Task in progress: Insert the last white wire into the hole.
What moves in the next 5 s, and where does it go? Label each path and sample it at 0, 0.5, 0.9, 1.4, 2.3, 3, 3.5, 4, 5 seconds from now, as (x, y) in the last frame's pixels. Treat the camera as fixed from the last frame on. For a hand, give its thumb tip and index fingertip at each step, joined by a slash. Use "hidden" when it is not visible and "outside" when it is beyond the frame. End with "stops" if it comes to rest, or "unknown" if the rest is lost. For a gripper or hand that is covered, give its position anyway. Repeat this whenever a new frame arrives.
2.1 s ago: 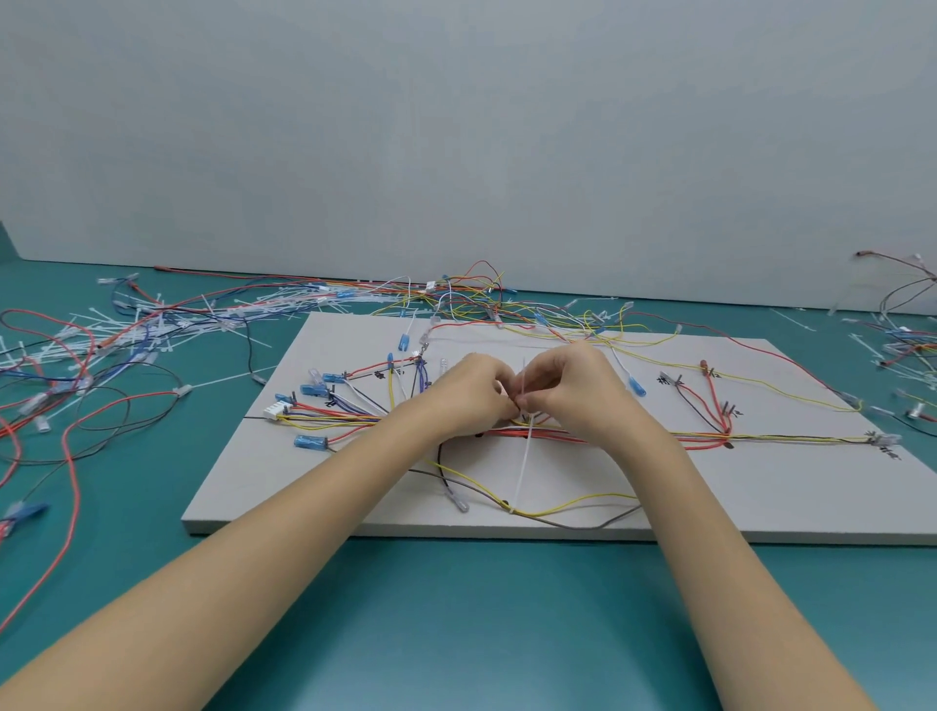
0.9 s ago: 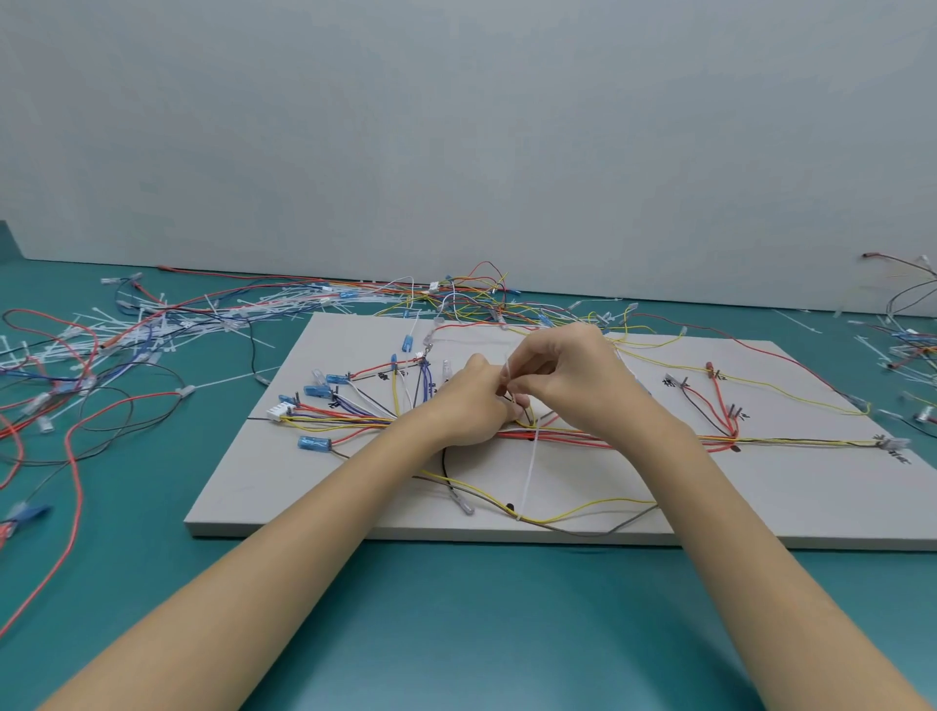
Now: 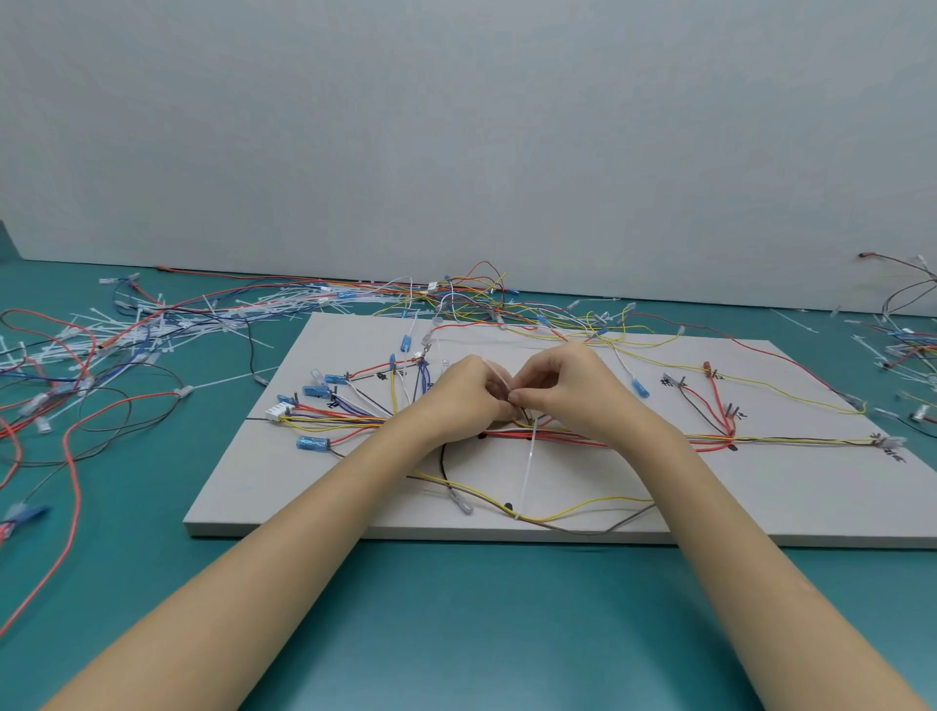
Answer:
left hand: (516, 412)/(518, 411) (516, 413)/(517, 412) (525, 410)/(517, 417) (526, 409)/(515, 419) (521, 392)/(511, 414) (522, 402)/(511, 418) (530, 406)/(511, 414) (522, 391)/(511, 407) (485, 339)/(494, 361)
right hand: (515, 395)/(509, 393) (508, 392)/(505, 396) (521, 391)/(522, 392) (532, 412)/(526, 416) (535, 406)/(533, 420) (526, 409)/(524, 414) (517, 413)/(519, 419) (518, 414)/(515, 414) (527, 408)/(527, 414)

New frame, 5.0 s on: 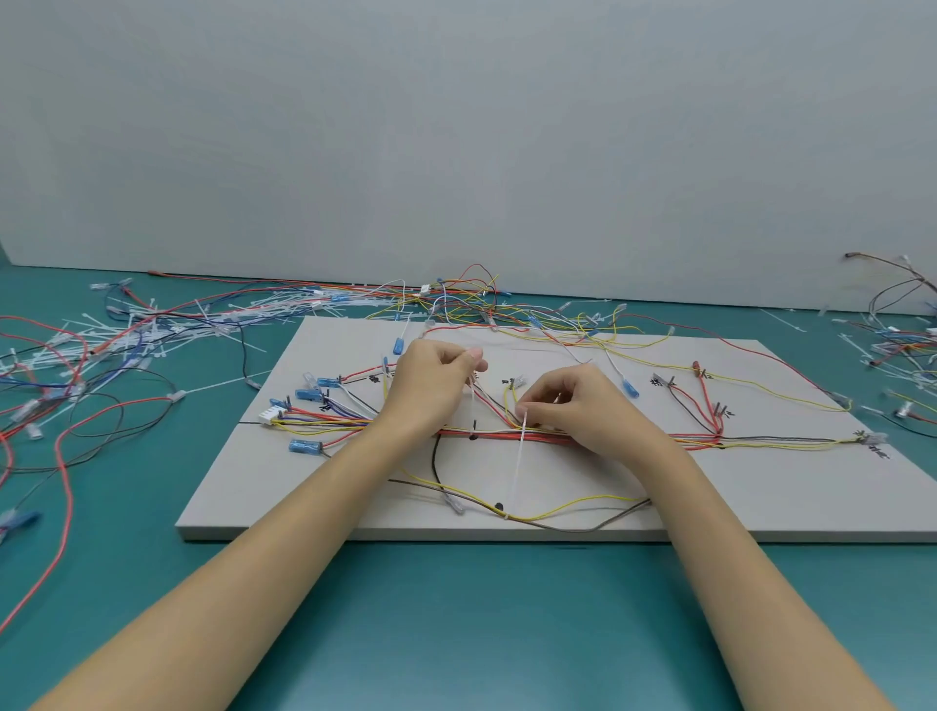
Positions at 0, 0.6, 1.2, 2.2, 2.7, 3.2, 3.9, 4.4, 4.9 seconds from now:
left hand: (476, 341)/(486, 363) (490, 378)/(492, 375) (515, 409)/(524, 410) (515, 410)/(519, 414) (516, 411)/(524, 405) (502, 399)/(515, 409) (512, 409)/(515, 416) stops

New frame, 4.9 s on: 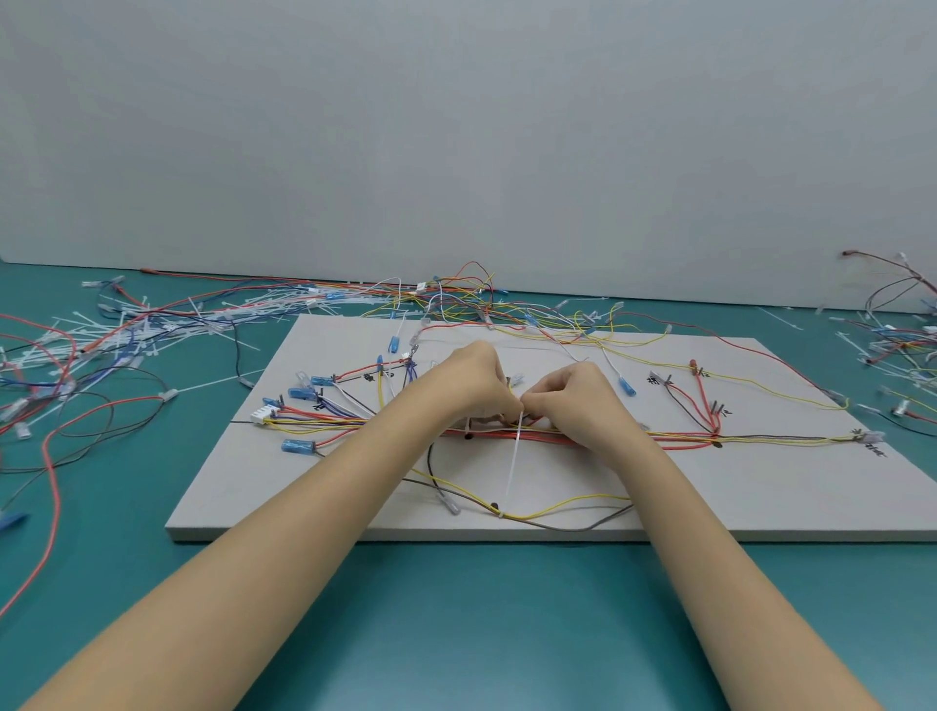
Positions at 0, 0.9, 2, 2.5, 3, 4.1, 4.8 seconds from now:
left hand: (512, 410)/(506, 409) (513, 378)/(517, 380) (517, 403)/(500, 393) (518, 406)/(501, 399) (521, 402)/(497, 405) (513, 401)/(509, 410) (535, 405)/(526, 410)
right hand: (524, 407)/(521, 415) (520, 406)/(520, 421) (527, 404)/(521, 415) (541, 396)/(526, 405) (537, 400)/(529, 405) (532, 408)/(527, 410) (533, 412)/(530, 405)

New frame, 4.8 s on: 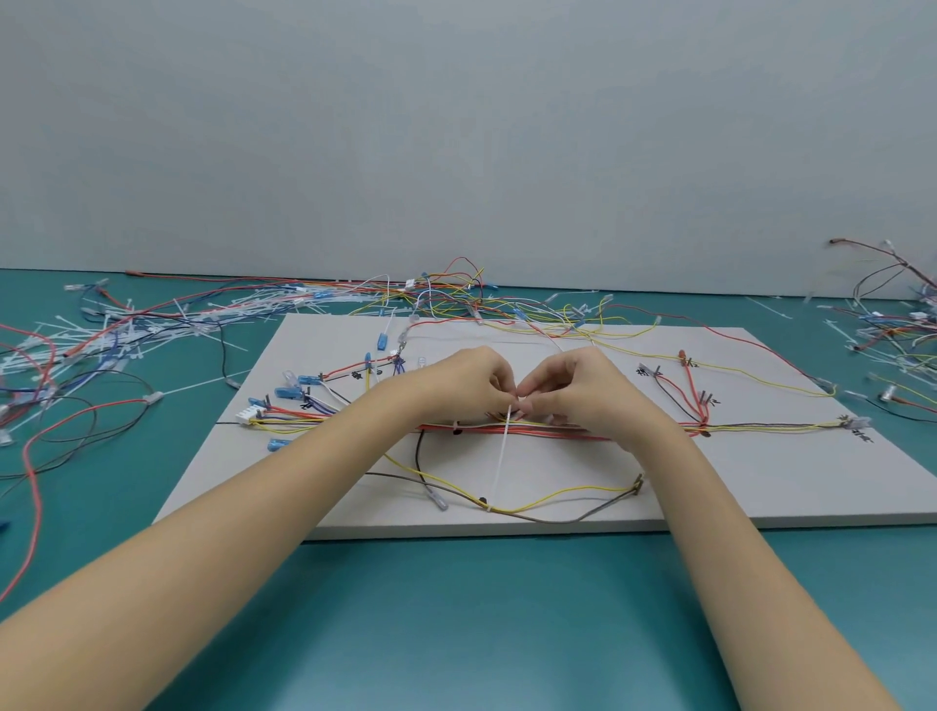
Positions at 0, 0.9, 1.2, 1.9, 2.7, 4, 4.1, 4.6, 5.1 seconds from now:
white cable tie: (515, 399) hidden hidden hidden hidden hidden hidden hidden (539, 429)
left hand: (524, 399)/(515, 404) (519, 404)/(503, 408) (516, 403)/(507, 410) (521, 411)/(521, 418) (483, 365)/(466, 353) (495, 390)/(481, 399) (494, 390)/(481, 393) (500, 390)/(494, 393) (499, 382)/(496, 403)
right hand: (522, 407)/(519, 399) (560, 388)/(522, 383) (549, 387)/(527, 390) (551, 385)/(533, 394) (516, 436)/(533, 428) (540, 437)/(546, 438) (546, 431)/(543, 432) (526, 436)/(549, 434) (549, 413)/(561, 426)

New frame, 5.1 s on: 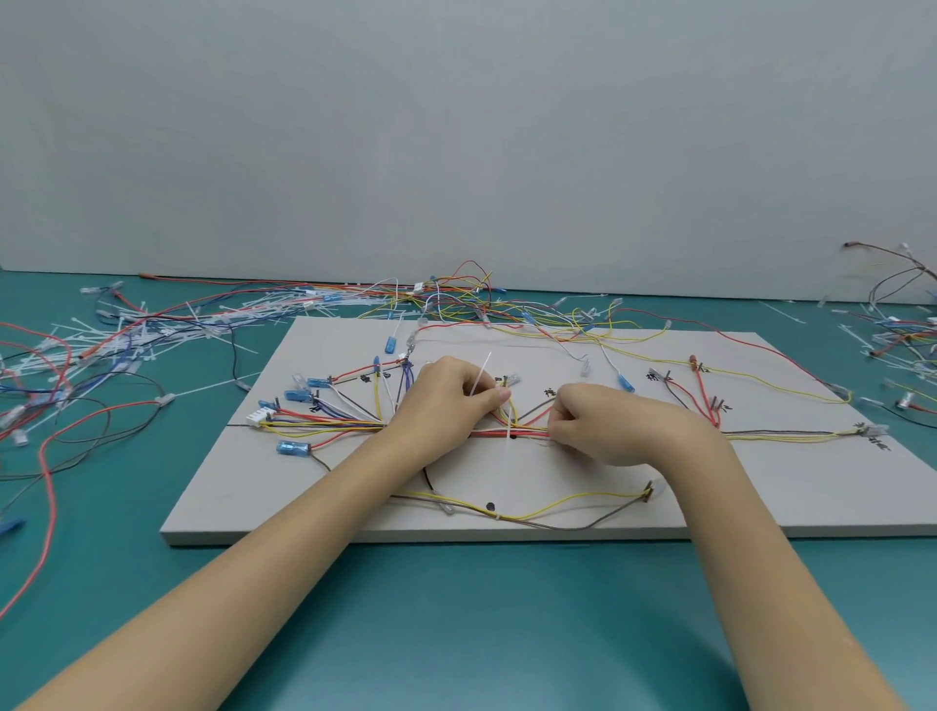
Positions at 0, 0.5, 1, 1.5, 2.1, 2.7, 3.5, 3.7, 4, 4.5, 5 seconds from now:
white cable tie: (548, 434) (529, 434) (522, 419) (537, 382) (511, 386) (516, 409) (519, 400) (517, 399) (515, 402) (519, 410) (520, 415)
left hand: (507, 386)/(504, 407) (510, 388)/(508, 371) (511, 391)/(509, 382) (509, 411)/(511, 404) (515, 402)/(511, 417) (520, 405)/(518, 409) (498, 407)/(512, 402) (501, 407)/(512, 401) (506, 403)/(512, 377) (506, 403)/(516, 382) (510, 398)/(515, 389)
right hand: (558, 418)/(569, 432) (529, 417)/(525, 427) (531, 413)/(519, 410) (534, 374)/(528, 370) (515, 375)/(521, 356) (513, 416)/(518, 416) (512, 411)/(513, 417) (514, 411)/(512, 408) (512, 408)/(512, 409) (531, 413)/(523, 425) (521, 408)/(519, 422)

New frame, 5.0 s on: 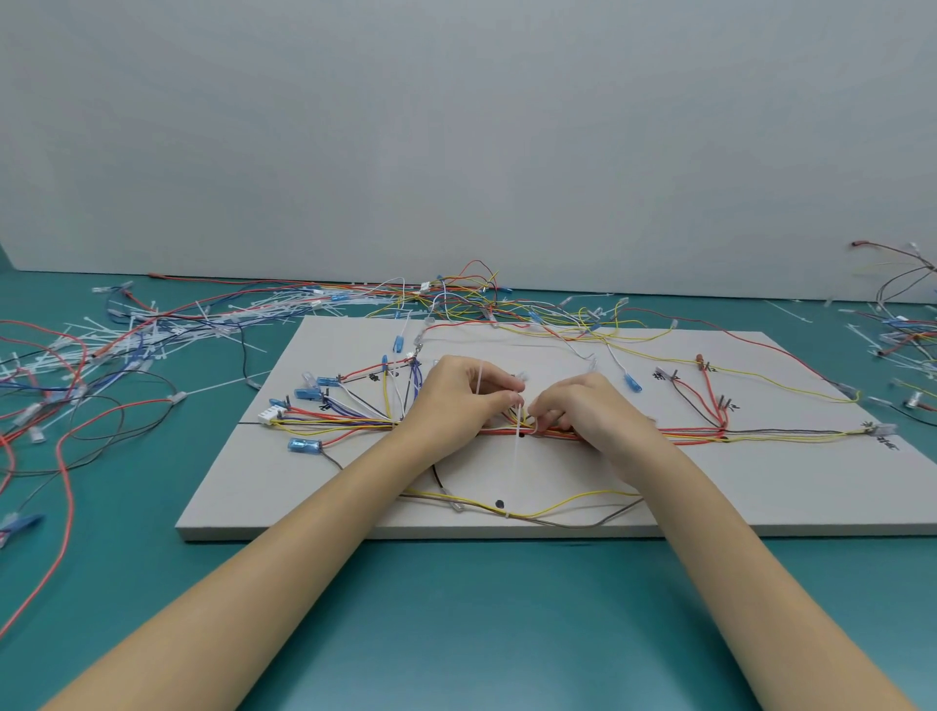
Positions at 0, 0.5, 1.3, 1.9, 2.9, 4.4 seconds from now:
white cable tie: (527, 413) (527, 412) (528, 410) (511, 385) (490, 373) (522, 391)
left hand: (518, 396)/(522, 387) (512, 394)/(525, 385) (518, 396)/(525, 388) (517, 391)/(526, 376) (518, 396)/(505, 378) (525, 384)/(518, 402)
right hand: (528, 407)/(527, 421) (526, 409)/(522, 425) (536, 409)/(538, 422) (536, 405)/(543, 417) (514, 396)/(516, 399) (520, 408)/(526, 415)

